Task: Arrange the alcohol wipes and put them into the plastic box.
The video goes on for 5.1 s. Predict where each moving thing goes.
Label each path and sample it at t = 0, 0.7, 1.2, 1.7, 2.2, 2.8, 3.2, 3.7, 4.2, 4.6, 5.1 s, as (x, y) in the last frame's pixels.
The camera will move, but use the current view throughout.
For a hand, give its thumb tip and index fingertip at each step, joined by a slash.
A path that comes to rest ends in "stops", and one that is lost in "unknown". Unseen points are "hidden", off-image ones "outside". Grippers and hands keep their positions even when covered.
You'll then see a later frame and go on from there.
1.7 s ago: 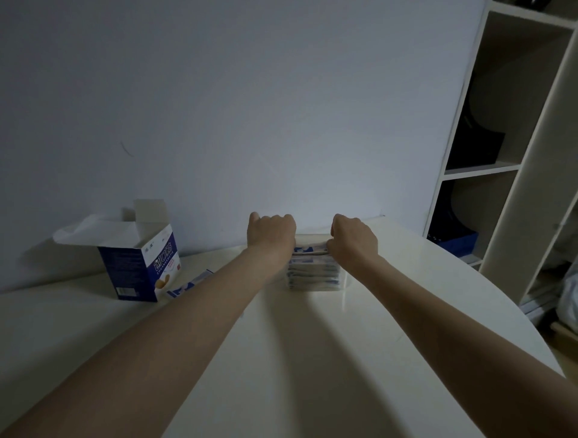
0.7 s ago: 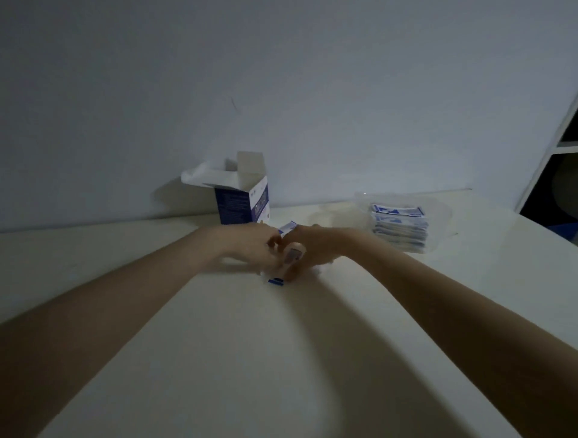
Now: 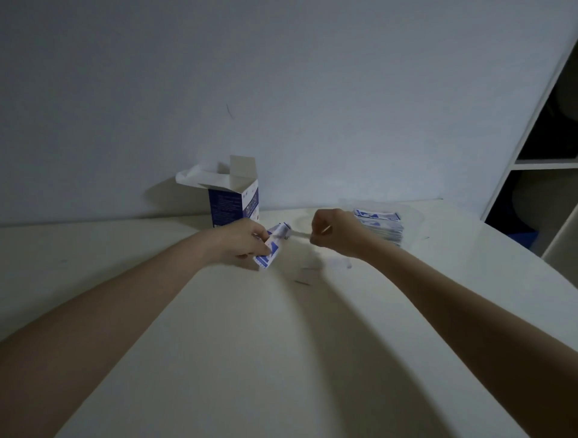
blue and white wipe packet: (272, 245) (279, 245) (271, 241) (268, 245) (272, 243) (273, 221) (278, 227) (284, 234) (297, 246) (309, 262) (321, 246)
blue and white wipe packet: (332, 263) (332, 263) (302, 272) (297, 250) (302, 224) (286, 216) (300, 249) (291, 249) (298, 250) (311, 267) (323, 251)
blue and white wipe packet: (306, 275) (306, 275) (306, 275) (306, 275) (306, 275) (306, 275) (306, 275) (306, 275) (306, 275) (285, 292) (293, 255)
left hand: (269, 255)/(269, 251) (287, 234)/(282, 248) (262, 247)/(255, 242) (260, 253)/(251, 250) (275, 240)/(263, 246) (278, 218)/(271, 227) (254, 235)/(259, 240) (285, 243)/(288, 244) (293, 284)/(269, 275) (280, 285)/(281, 288) (292, 254)/(287, 257)
right hand: (311, 241)/(312, 239) (295, 242)/(294, 239) (302, 284)/(293, 268) (300, 258)/(297, 268) (298, 222)/(306, 227) (286, 222)/(276, 198) (307, 238)/(307, 237) (296, 245)/(292, 238) (308, 241)/(305, 240) (306, 261)/(305, 266) (321, 246)/(318, 250)

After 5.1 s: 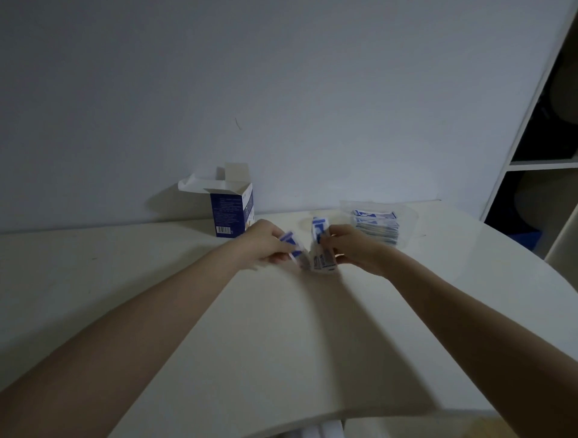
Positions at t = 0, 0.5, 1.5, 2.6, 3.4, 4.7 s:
blue and white wipe packet: (322, 243) (314, 230) (341, 210) (382, 212) stops
blue and white wipe packet: (323, 247) (316, 232) (351, 207) (397, 185) (390, 203) (391, 202)
blue and white wipe packet: (295, 250) (300, 227) (339, 213) (379, 218) stops
left hand: (295, 250)/(291, 253) (294, 239)/(299, 231) (317, 211)/(316, 209) (348, 189)/(349, 199) (362, 210)/(356, 212) (360, 207)/(359, 212)
right hand: (322, 243)/(319, 246) (310, 227)/(311, 215) (357, 205)/(350, 204) (402, 195)/(413, 195) (378, 220)/(402, 213) (388, 198)/(393, 204)

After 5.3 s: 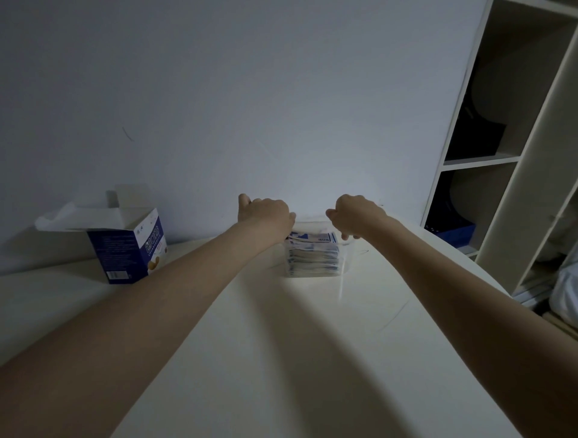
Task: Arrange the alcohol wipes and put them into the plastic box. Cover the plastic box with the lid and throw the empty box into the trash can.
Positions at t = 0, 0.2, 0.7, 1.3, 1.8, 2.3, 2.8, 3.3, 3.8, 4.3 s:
clear plastic box: (313, 255) (313, 255) (313, 255) (313, 255) (313, 255) (313, 255) (313, 255) (302, 252) (255, 234) (249, 225)
clear plastic lid: hidden hidden hidden hidden hidden (305, 226) (308, 210) (295, 221) (246, 206) (239, 197)
left hand: (286, 203)/(276, 225) (300, 203)/(283, 230) (308, 199)/(286, 232) (303, 200)/(291, 228) (310, 211)/(291, 228) (260, 207)/(253, 218) (262, 166)/(288, 197) (283, 208)/(287, 219) (239, 194)/(238, 205) (228, 205)/(234, 198)
right hand: (335, 211)/(343, 228) (322, 213)/(331, 228) (324, 209)/(339, 227) (313, 219)/(336, 243) (316, 226)/(330, 248) (344, 209)/(349, 220) (329, 167)/(320, 193) (302, 244)/(298, 216) (258, 213)/(249, 197) (257, 207)/(254, 214)

